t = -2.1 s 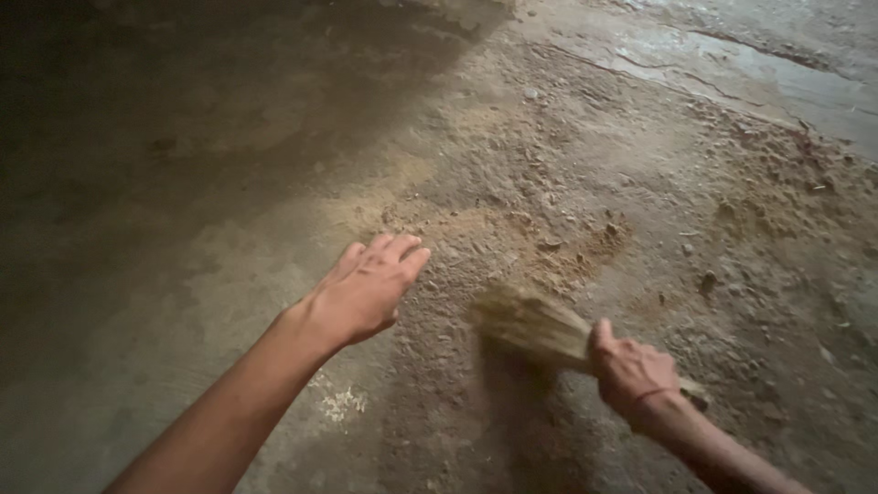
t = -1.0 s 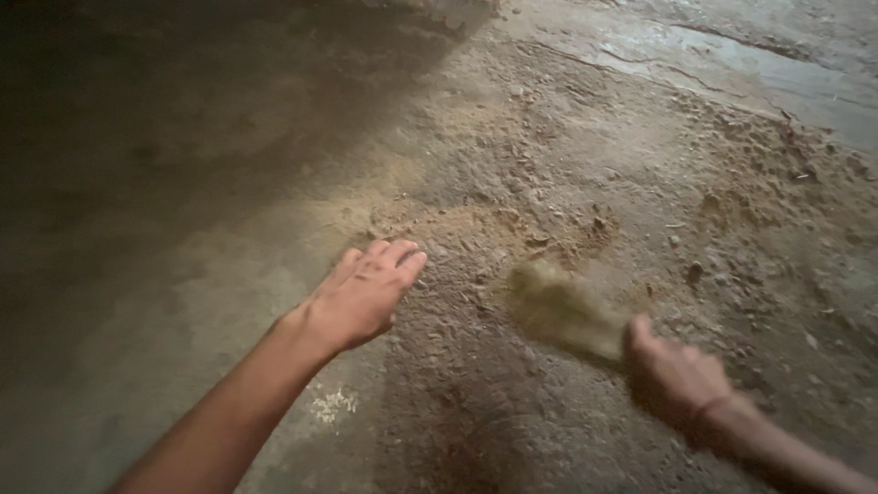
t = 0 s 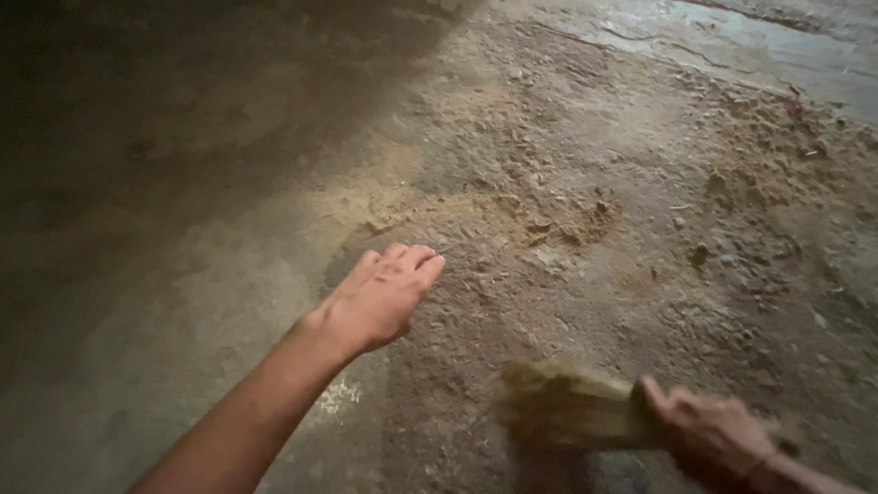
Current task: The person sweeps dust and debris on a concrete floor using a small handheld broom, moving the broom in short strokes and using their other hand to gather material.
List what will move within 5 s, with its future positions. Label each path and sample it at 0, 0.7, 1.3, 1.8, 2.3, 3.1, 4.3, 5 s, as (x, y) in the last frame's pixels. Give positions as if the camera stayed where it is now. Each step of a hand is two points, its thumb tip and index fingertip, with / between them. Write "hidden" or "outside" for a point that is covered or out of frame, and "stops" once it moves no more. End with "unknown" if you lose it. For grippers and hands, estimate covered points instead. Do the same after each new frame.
small straw hand broom: (610, 413) (545, 409) (531, 334) (580, 291) (447, 373) (440, 329) (431, 265) (475, 247)
left hand: (389, 294)/(438, 261) (405, 320)/(447, 272) (386, 295)/(430, 252) (381, 297)/(425, 255) (371, 278)/(421, 238) (305, 249)/(339, 210) (271, 211)/(304, 189) (278, 230)/(308, 206)
right hand: (673, 416)/(649, 384) (607, 414)/(578, 371) (573, 354)/(582, 345) (624, 311)/(627, 308) (505, 380)/(495, 351) (490, 352)/(486, 316) (447, 310)/(472, 273) (491, 282)/(506, 268)

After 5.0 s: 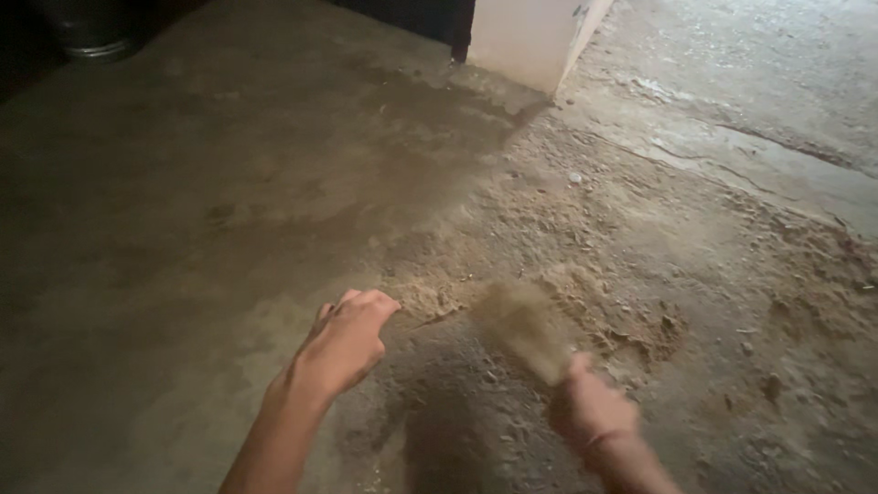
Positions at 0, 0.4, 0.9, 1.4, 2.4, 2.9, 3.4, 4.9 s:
small straw hand broom: (546, 351) (605, 355) (670, 380) (687, 367) (725, 452) (661, 424) (688, 340) (585, 351)
left hand: (367, 332)/(395, 306) (385, 345)/(409, 328) (465, 425)/(474, 421) (477, 464)/(490, 456) (574, 351)/(575, 349) (542, 307)/(545, 302) (546, 307)/(543, 292) (510, 290)/(509, 281)
right hand: (565, 392)/(580, 377) (654, 394)/(653, 373) (707, 429)/(700, 409) (734, 397)/(733, 391) (776, 459)/(770, 452) (719, 441)/(711, 420) (734, 371)/(738, 362) (629, 368)/(627, 353)

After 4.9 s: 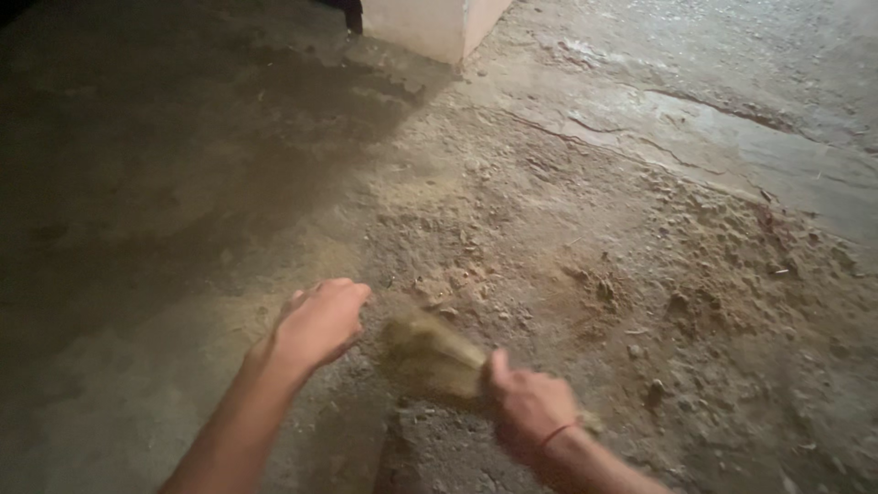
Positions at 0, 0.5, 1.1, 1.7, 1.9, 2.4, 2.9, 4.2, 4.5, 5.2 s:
small straw hand broom: (464, 372) (558, 298) (557, 293) (531, 300) (530, 263) (213, 448) (322, 374) (360, 359) (284, 393) (268, 390)
left hand: (350, 316)/(357, 304) (310, 297)/(328, 267) (269, 289)/(295, 265) (233, 283)/(260, 249) (222, 272)/(248, 238) (186, 276)/(218, 248) (193, 279)/(225, 254) (200, 278)/(227, 257) (204, 281)/(228, 260) (184, 283)/(208, 261)
right hand: (509, 391)/(511, 373) (586, 328)/(599, 317) (585, 322)/(596, 310) (564, 329)/(573, 313) (532, 311)/(552, 293) outside (306, 396)/(312, 409) (341, 368)/(332, 374) (294, 404)/(294, 420) (277, 398)/(276, 416)

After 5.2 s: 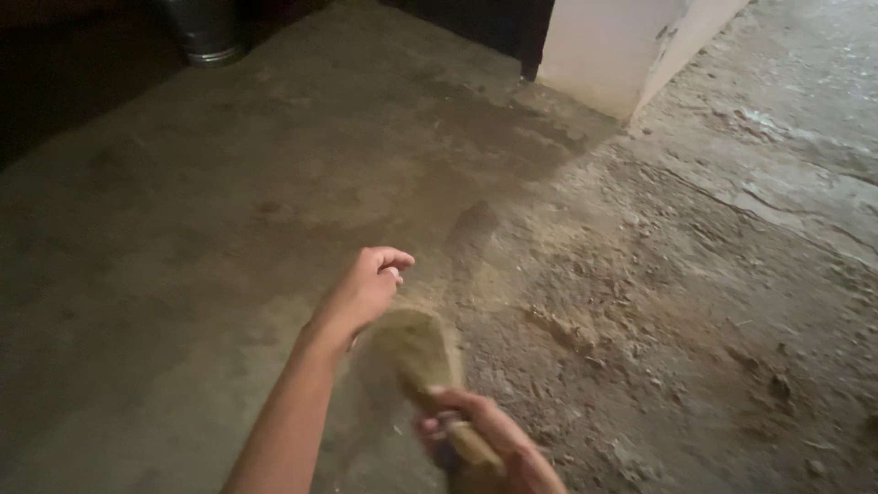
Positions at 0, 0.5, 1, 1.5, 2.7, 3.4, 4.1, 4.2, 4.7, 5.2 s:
small straw hand broom: (431, 384) (394, 379) (500, 322) (327, 255) (307, 336) (317, 299) (365, 255) (427, 261) (365, 232) (515, 181)
left hand: (393, 277)/(408, 262) (369, 272)/(387, 261) (420, 287)/(423, 306) (355, 319)/(340, 296) (312, 335)/(341, 368) (317, 294)/(338, 316) (364, 257)/(375, 272) (429, 259)/(426, 270) (376, 224)/(388, 247) (476, 189)/(465, 223)
right hand: (438, 393)/(434, 409) (405, 390)/(401, 404) (490, 331)/(487, 334) (423, 285)/(420, 277) (571, 205)/(557, 206) (583, 195)/(572, 197) (608, 209)/(598, 211) (594, 213)/(586, 216) (586, 223)/(579, 227) (491, 208)/(481, 212)

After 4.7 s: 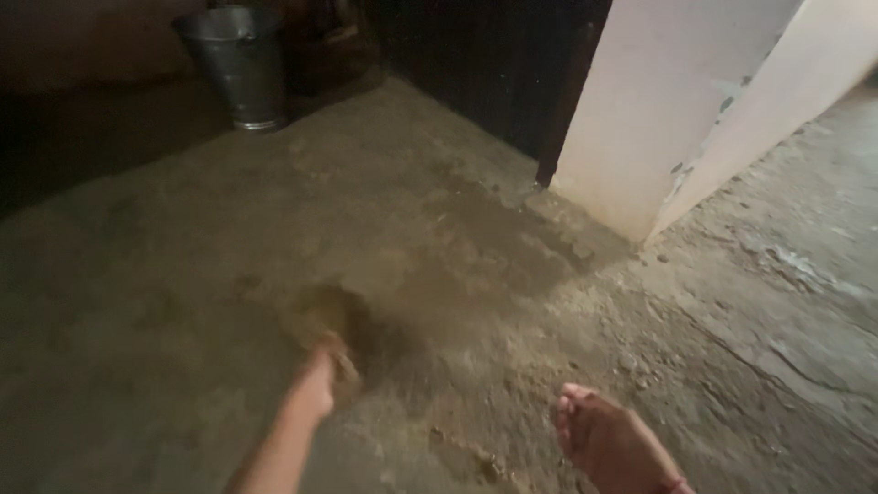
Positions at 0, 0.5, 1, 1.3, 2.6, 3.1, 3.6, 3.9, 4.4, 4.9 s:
small straw hand broom: (329, 340) (501, 319) (502, 325) (499, 252) (528, 364) (575, 429) outside outside outside outside
left hand: (342, 334)/(354, 360) (457, 315)/(443, 347) (409, 350)/(375, 301) (406, 361)/(372, 292) (415, 369)/(380, 318) (383, 413)/(380, 390) (338, 472)/(346, 443) (335, 488)/(347, 461) (360, 453)/(374, 435) (371, 421)/(385, 405)
right hand: (578, 390)/(569, 393) (468, 351)/(458, 348) (496, 320)/(482, 329) (486, 254)/(477, 260) (560, 395)/(551, 405) (563, 444)/(551, 452) outside outside outside outside

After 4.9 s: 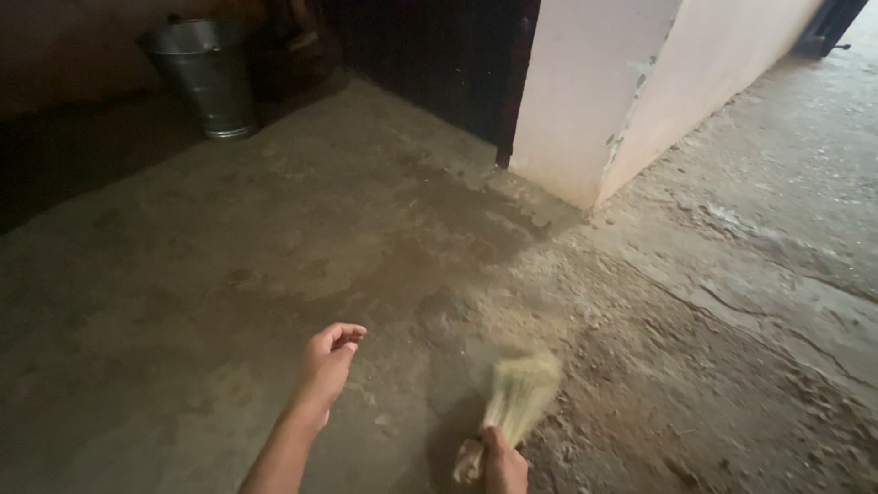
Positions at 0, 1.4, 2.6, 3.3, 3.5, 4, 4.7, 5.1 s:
small straw hand broom: (512, 409) (516, 354) (498, 457) (470, 388) (376, 402) (368, 399) (218, 347) (444, 318)
left hand: (353, 344)/(364, 333) (390, 329)/(400, 320) (455, 372)/(464, 364) (457, 468)/(458, 439) (373, 424)/(389, 424) (365, 395)/(371, 414) (227, 328)/(249, 357) (418, 319)/(414, 345)
right hand: (487, 422)/(476, 430) (499, 367)/(491, 377) outside (464, 429)/(457, 424) (420, 455)/(420, 435) (507, 402)/(494, 394) (608, 313)/(592, 312) (555, 273)/(543, 277)

